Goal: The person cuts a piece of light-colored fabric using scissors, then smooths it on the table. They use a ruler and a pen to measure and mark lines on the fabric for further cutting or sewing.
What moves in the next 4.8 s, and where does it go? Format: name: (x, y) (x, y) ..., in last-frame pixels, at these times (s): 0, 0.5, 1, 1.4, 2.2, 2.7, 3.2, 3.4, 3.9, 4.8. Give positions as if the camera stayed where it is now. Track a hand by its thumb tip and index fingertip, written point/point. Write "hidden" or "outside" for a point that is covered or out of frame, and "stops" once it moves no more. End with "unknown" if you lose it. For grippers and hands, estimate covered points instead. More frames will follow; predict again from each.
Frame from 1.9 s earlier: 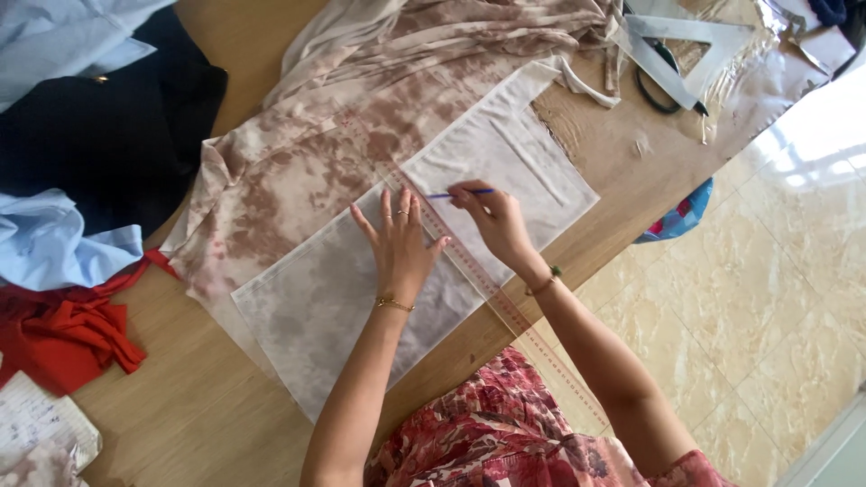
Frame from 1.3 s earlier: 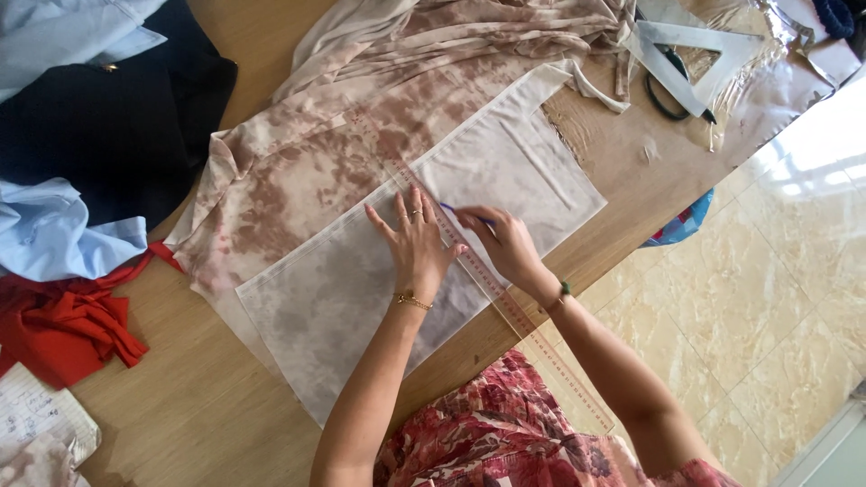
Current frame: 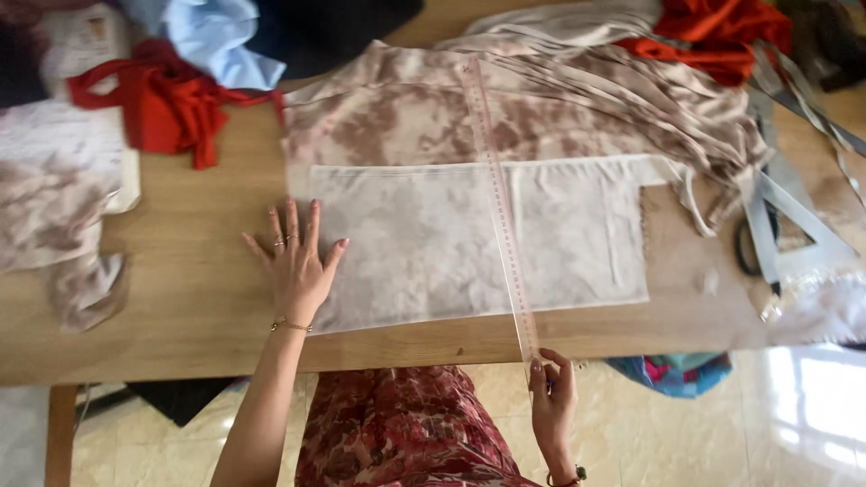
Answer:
long clear ruler with red markings: (507, 257) (437, 332) (386, 291) (388, 297) (383, 285) (383, 274) (384, 278) (382, 278) (331, 372) (297, 277)
thin blue pen: (549, 377) (458, 389) (404, 387) (407, 388) (420, 272) (407, 184) (416, 334) (432, 389) hidden hidden
left hand: (346, 244)/(316, 201) (324, 219)/(305, 175) (373, 238)/(383, 192) (373, 238)/(385, 193) (382, 235)/(380, 197) (380, 250)/(383, 188) (382, 258)/(383, 191) (381, 258)/(384, 191) (286, 212)/(283, 158) (286, 221)/(286, 159)
right hand: (535, 365)/(539, 355) (445, 371)/(452, 360) (393, 371)/(405, 359) (397, 369)/(410, 358) (451, 268)/(433, 257) (413, 185)/(407, 182) (424, 339)/(416, 333) (428, 380)/(424, 377) (330, 391)/(332, 389) (312, 382)/(315, 377)

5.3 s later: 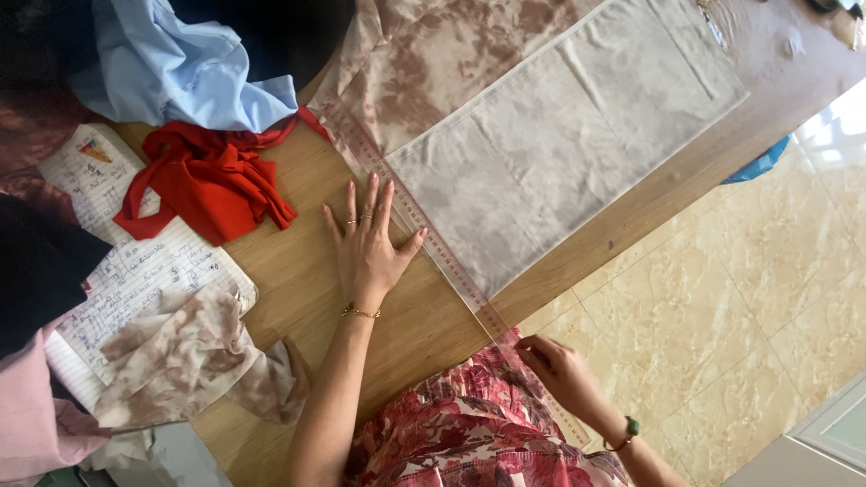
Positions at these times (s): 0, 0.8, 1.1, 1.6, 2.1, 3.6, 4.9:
long clear ruler with red markings: (457, 277) (459, 276) (462, 276) (467, 279) (471, 281) (763, 201) (766, 194)
thin blue pen: hidden (426, 182) (428, 180) (509, 292) hidden hidden hidden
left hand: (426, 230)/(389, 180) (426, 233)/(387, 181) (425, 234)/(388, 181) (429, 229)/(390, 175) (436, 233)/(395, 171) (690, 108)/(673, 71) (694, 106)/(687, 74)
right hand: (526, 355)/(520, 347) (440, 178)/(428, 181) (440, 182)/(427, 180) (527, 301)/(514, 297) (520, 350)/(516, 335) (754, 215)/(743, 215) (754, 197)/(735, 203)

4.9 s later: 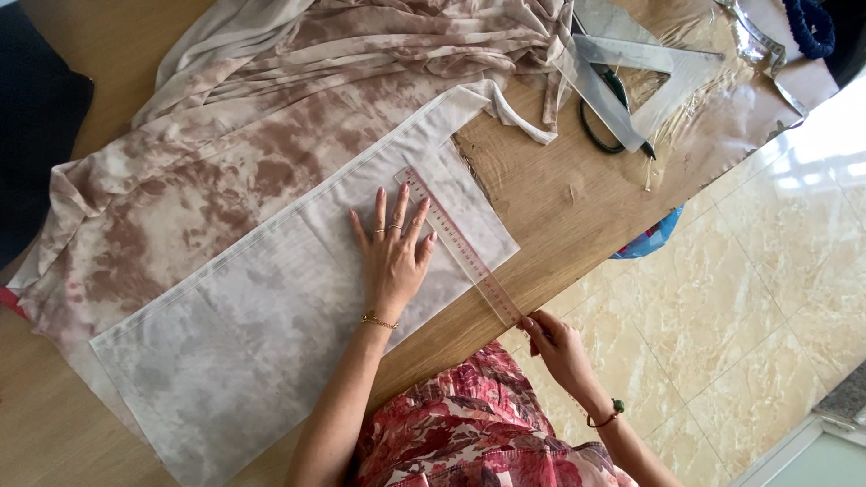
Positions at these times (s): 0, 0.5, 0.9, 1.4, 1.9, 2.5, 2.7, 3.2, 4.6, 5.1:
long clear ruler with red markings: (522, 327) (519, 327) (500, 324) (491, 318) (492, 318) (492, 313) (489, 308) (508, 331) (571, 359) (550, 338)
thin blue pen: hidden hidden (487, 207) (432, 161) (431, 170) (449, 159) (477, 180) hidden hidden (519, 229)
left hand: (435, 234)/(427, 199) (435, 231)/(425, 198) (440, 228)/(416, 202) (440, 234)/(413, 200) (438, 230)/(411, 199) (439, 231)/(413, 200) (441, 229)/(416, 195) (448, 237)/(421, 199) (486, 279)/(482, 249) (488, 277)/(481, 245)
right hand: (525, 322)/(519, 322) (528, 322)/(526, 322) (537, 197)/(499, 196) (436, 172)/(430, 162) (435, 167)/(429, 163) (449, 157)/(445, 154) (479, 177)/(471, 176) (538, 298)/(530, 288) (561, 298)/(557, 291) (536, 223)/(521, 230)

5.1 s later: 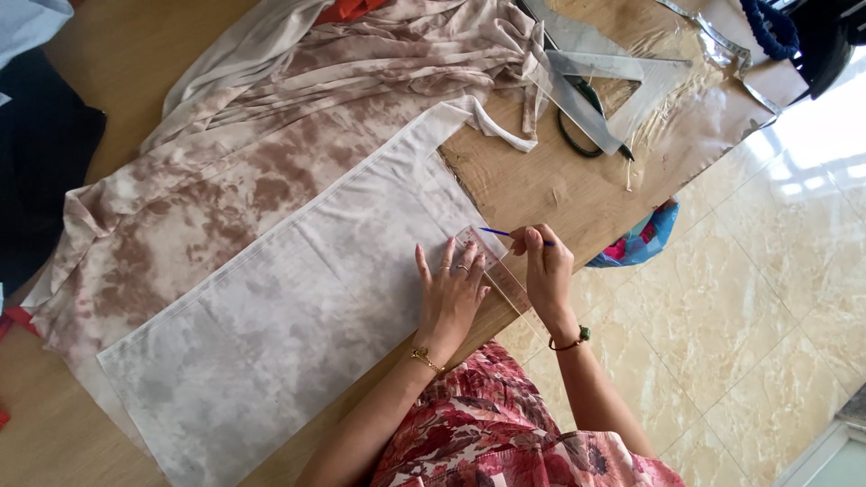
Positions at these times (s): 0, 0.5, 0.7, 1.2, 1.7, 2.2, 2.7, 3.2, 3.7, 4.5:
long clear ruler with red markings: (552, 342) (551, 340) (549, 338) (533, 322) (546, 302) (542, 294) (540, 295) (537, 291) (523, 289) (539, 289)
thin blue pen: (514, 235) (509, 233) (535, 226) (577, 317) (604, 318) (605, 316) (525, 244) (477, 216) (406, 167) (525, 250)
left hand: (488, 284)/(480, 253) (485, 286)/(480, 257) (487, 289)/(482, 256) (429, 232)/(404, 196) (428, 231)/(400, 196) (439, 226)/(399, 195) (439, 226)/(399, 194) (441, 226)/(400, 196) (439, 230)/(399, 195) (445, 226)/(405, 198)
right hand: (530, 228)/(517, 236) (523, 225)/(514, 235) (544, 225)/(533, 230) (527, 319)/(532, 294) (547, 318)/(554, 291) (550, 314)/(557, 292) (545, 226)/(531, 226) (475, 188)/(481, 205) (410, 156)/(407, 164) (532, 248)/(523, 251)

